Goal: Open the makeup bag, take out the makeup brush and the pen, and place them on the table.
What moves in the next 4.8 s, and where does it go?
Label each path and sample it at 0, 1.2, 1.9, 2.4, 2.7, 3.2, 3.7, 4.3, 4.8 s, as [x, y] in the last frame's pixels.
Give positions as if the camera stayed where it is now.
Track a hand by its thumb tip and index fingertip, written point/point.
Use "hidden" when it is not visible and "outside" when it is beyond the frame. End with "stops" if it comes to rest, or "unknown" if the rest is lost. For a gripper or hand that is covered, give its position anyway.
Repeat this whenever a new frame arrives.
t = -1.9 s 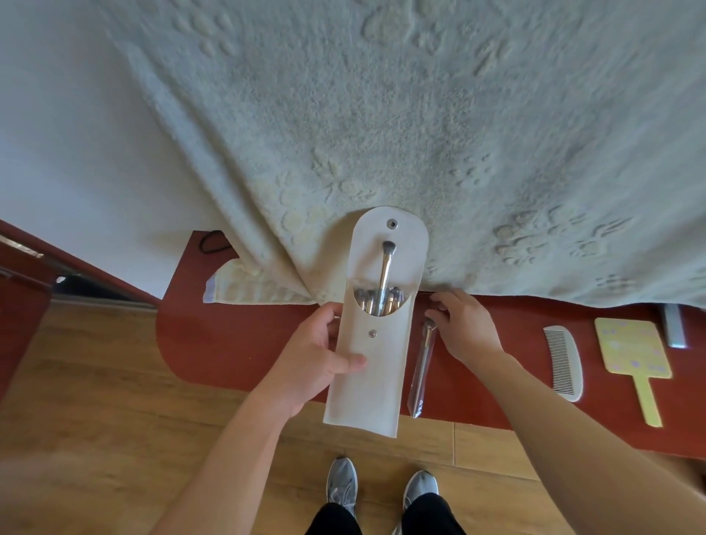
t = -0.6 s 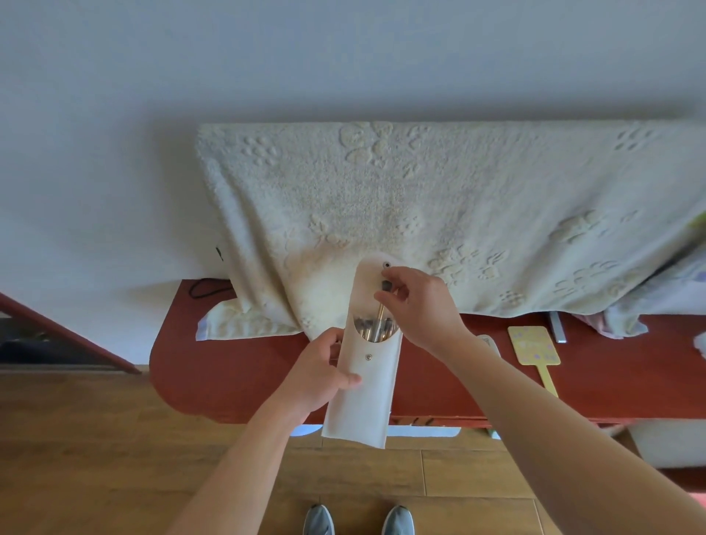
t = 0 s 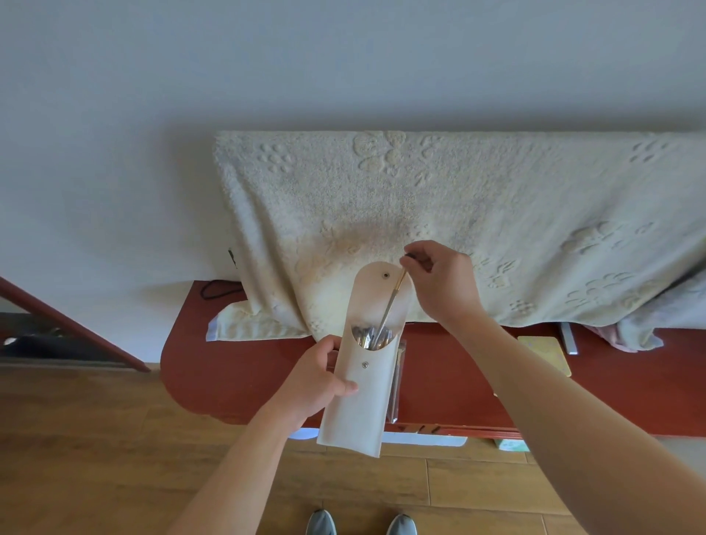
cream makeup brush pouch: [362, 381] [358, 353] [362, 354] [365, 358] [367, 369] [360, 373] [326, 371] [302, 377] [306, 373]
slim makeup brush in clear sleeve: [388, 309] [419, 377] [416, 392] stops
left hand: [354, 390]/[357, 353] [353, 362]/[350, 332] [357, 363]/[352, 337] [360, 368]/[341, 307] [356, 372]/[336, 320] [352, 351]/[326, 321] [321, 346]/[299, 317] [306, 356]/[290, 326] [313, 356]/[297, 329]
right hand: [406, 256]/[406, 249] [424, 333]/[420, 331] [417, 348]/[415, 345] [417, 349]/[416, 345] [418, 350]/[419, 342] [426, 348]/[430, 337] [415, 350]/[418, 339] [426, 372]/[430, 354] [426, 389]/[434, 350]

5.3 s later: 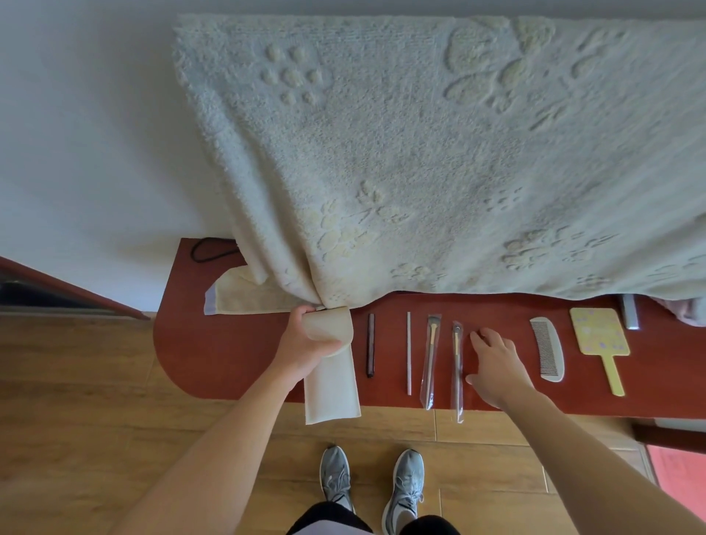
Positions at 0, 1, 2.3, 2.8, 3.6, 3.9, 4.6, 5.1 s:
black makeup pen: [371, 345] [371, 345] [371, 345] [371, 345] [371, 345] [370, 345] [390, 357] [391, 367]
black pen cap: [371, 323] [371, 323] [371, 323] [371, 323] [371, 323] [370, 322] [386, 329] [387, 339]
left hand: [344, 343]/[320, 310] [339, 346]/[320, 308] [329, 347]/[321, 310] [330, 345]/[315, 307] [344, 344]/[343, 325] [340, 345]/[340, 326] [394, 330]/[392, 315] [393, 340]/[391, 324]
right hand: [464, 371]/[474, 326] [466, 372]/[475, 328] [467, 371]/[476, 328] [468, 371]/[476, 329] [365, 350]/[375, 345] [367, 351]/[371, 350] [387, 373]/[388, 364] [393, 387]/[391, 386]

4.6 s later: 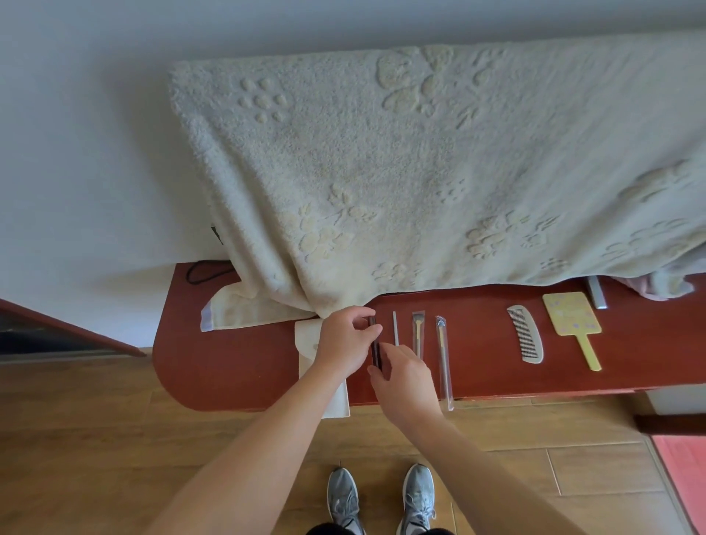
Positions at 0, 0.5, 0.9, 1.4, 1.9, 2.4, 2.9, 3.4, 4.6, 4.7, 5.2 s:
black makeup pen: [376, 349] [378, 357] [375, 379] [386, 353] [380, 357] [387, 358] stops
black pen cap: [372, 324] [373, 333] [349, 321] [356, 360] [356, 368] [357, 365] [359, 377] stops
thin silver makeup pencil: [396, 334] [396, 334] [396, 334] [396, 334] [396, 334] [396, 334] [389, 337] [388, 341] [420, 357] [418, 357] [408, 350]
small silver pencil cap: [395, 318] [395, 318] [395, 318] [395, 318] [395, 318] [395, 318] [388, 316] [384, 315] [370, 346] [371, 349] [370, 343]
left hand: [378, 324]/[375, 310] [378, 332]/[375, 319] [359, 323]/[367, 319] [365, 363]/[361, 350] [369, 365]/[360, 354] [368, 360]/[361, 349] [347, 352]/[345, 342] [387, 318]/[383, 308] [375, 349]/[372, 341] [378, 352]/[373, 344] [374, 343]/[371, 339]
right hand: [375, 362]/[375, 355] [381, 375]/[379, 374] [382, 393]/[380, 393] [384, 362]/[389, 365] [378, 363]/[382, 363] [392, 346]/[394, 343] [398, 349]/[394, 354] [395, 361]/[387, 347] [427, 376]/[425, 384] [425, 374]/[425, 382] [414, 355]/[413, 360]

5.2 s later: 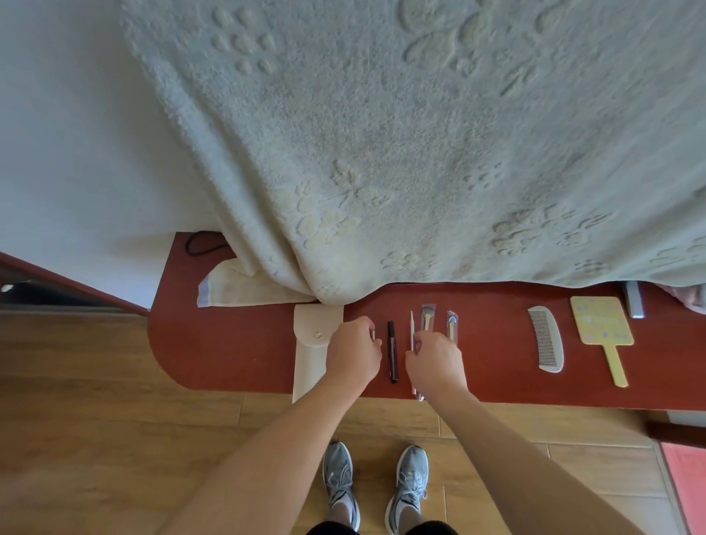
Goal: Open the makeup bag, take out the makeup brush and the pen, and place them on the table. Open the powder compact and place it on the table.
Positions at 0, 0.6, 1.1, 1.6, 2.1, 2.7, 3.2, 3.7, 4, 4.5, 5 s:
left hand: [377, 336]/[374, 331] [376, 332]/[371, 322] [380, 332]/[371, 318] [362, 330]/[356, 313] [349, 336]/[344, 303] [354, 350]/[353, 307] [480, 432]/[470, 371] [685, 455]/[677, 395] outside outside outside
right hand: [419, 353]/[417, 359] [409, 347]/[407, 346] [407, 342]/[407, 343] [408, 342]/[413, 336] [418, 350]/[427, 333] [461, 391]/[474, 353] [642, 506]/[639, 443] outside outside outside outside

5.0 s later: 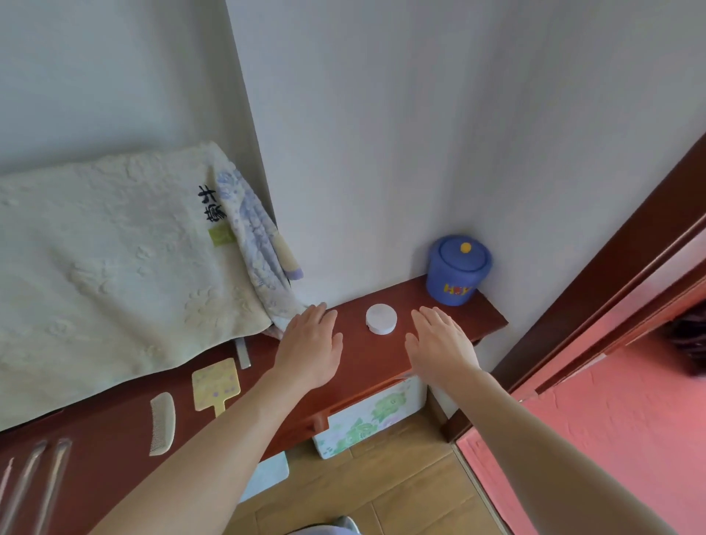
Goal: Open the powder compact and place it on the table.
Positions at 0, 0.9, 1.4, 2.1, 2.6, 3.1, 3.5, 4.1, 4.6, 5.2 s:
left hand: [338, 331]/[332, 310] [367, 305]/[349, 293] [389, 333]/[364, 314] [387, 332]/[367, 318] [387, 331]/[366, 318] [384, 334]/[364, 314] [389, 331]/[364, 321] [375, 332]/[366, 313] [390, 330]/[365, 322] [381, 333]/[361, 318]
right hand: [412, 330]/[415, 317] [406, 297]/[395, 281] [396, 324]/[380, 302] [395, 324]/[381, 302] [395, 323]/[381, 302] [394, 331]/[387, 308] [396, 316]/[376, 301] [393, 327]/[387, 312] [396, 312]/[375, 305] [394, 320]/[379, 308]

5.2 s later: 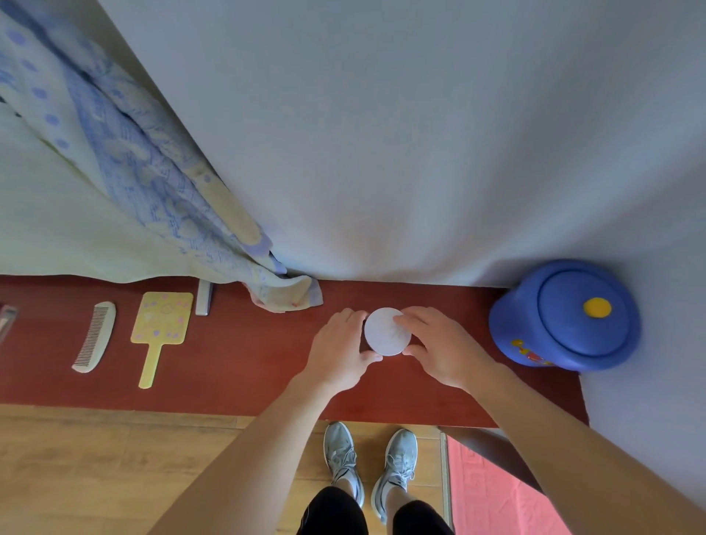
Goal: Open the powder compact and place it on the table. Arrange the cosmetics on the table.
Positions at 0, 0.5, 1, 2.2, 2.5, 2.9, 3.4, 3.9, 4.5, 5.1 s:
left hand: [382, 352]/[366, 316] [380, 352]/[369, 320] [380, 351]/[370, 318] [364, 341]/[343, 292] [353, 334]/[332, 283] [337, 347]/[318, 299] [315, 404]/[300, 346] [224, 397]/[220, 340] [11, 444]/[10, 383] outside
right hand: [407, 345]/[397, 315] [406, 322]/[399, 304] [404, 295]/[397, 303] [407, 326]/[418, 295] [417, 338]/[433, 293] [454, 354]/[467, 300] [473, 405]/[479, 342] [379, 440]/[395, 381] [152, 447]/[182, 399] outside

